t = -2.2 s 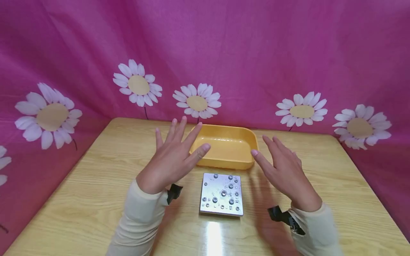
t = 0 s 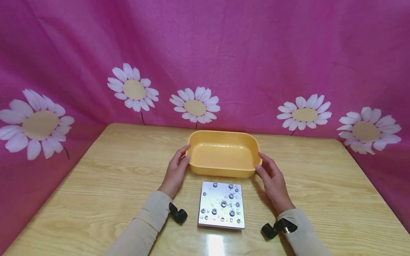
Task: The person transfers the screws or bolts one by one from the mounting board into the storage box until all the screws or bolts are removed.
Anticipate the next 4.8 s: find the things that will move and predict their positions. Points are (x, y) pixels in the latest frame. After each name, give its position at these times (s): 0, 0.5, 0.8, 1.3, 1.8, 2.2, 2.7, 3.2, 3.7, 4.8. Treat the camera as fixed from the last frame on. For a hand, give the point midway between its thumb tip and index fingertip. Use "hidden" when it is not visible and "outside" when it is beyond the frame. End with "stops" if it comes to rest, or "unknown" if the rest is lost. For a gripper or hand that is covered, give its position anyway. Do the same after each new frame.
right hand: (258, 157) (257, 159) (257, 160) (256, 160) (257, 161) (256, 160) (250, 172) (240, 188) stops

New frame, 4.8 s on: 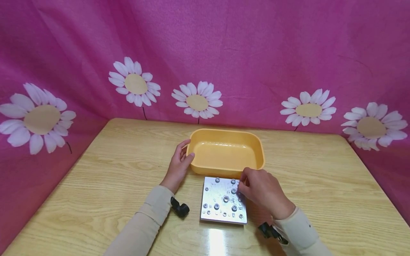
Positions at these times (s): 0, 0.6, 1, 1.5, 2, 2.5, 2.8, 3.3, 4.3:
small thin metal screw: hidden hidden (239, 182) (237, 161) (235, 157) (235, 162) stops
right hand: (241, 182) (242, 181) (244, 175) (243, 158) (239, 154) (239, 156) (239, 153) (240, 151) (245, 187)

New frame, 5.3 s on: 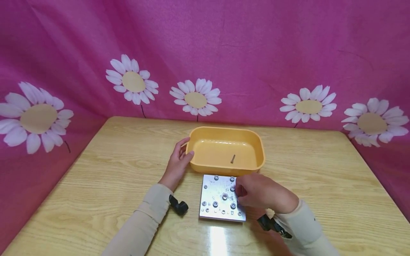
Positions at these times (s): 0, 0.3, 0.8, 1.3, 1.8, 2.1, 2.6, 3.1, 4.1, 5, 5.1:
right hand: (239, 196) (238, 195) (238, 195) (237, 195) (239, 195) (239, 196) (238, 195) (239, 194) (236, 188) (237, 183) (237, 181)

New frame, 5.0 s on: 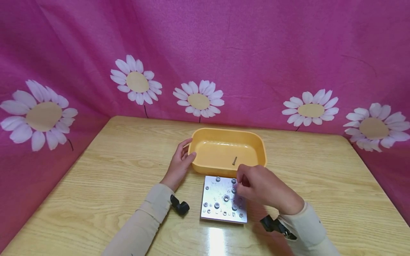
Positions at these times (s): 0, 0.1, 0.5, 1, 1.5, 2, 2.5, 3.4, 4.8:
medium metal screw: hidden hidden hidden (239, 168) (238, 168) (238, 163) (237, 157) hidden hidden
right hand: (238, 185) (239, 183) (240, 178) (239, 170) (238, 165) (239, 161) (236, 158) (235, 155) (235, 154)

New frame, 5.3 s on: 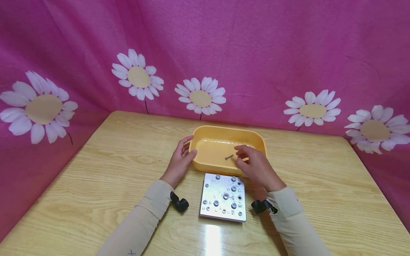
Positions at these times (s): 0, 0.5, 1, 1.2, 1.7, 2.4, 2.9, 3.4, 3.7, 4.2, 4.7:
right hand: (236, 153) (238, 153) (244, 162) (243, 170) (239, 186) (228, 193) (225, 195) (225, 194) (226, 193) stops

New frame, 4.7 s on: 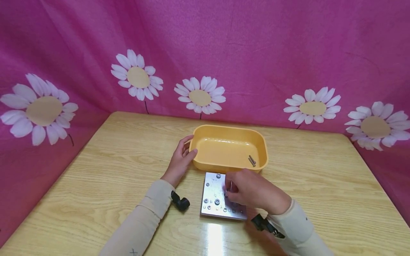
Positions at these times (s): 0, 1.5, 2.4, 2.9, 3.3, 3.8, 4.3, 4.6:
thick socket-head bolt: (227, 193) (229, 169) (237, 158) (236, 159) stops
right hand: (227, 190) (233, 168) (242, 158) stops

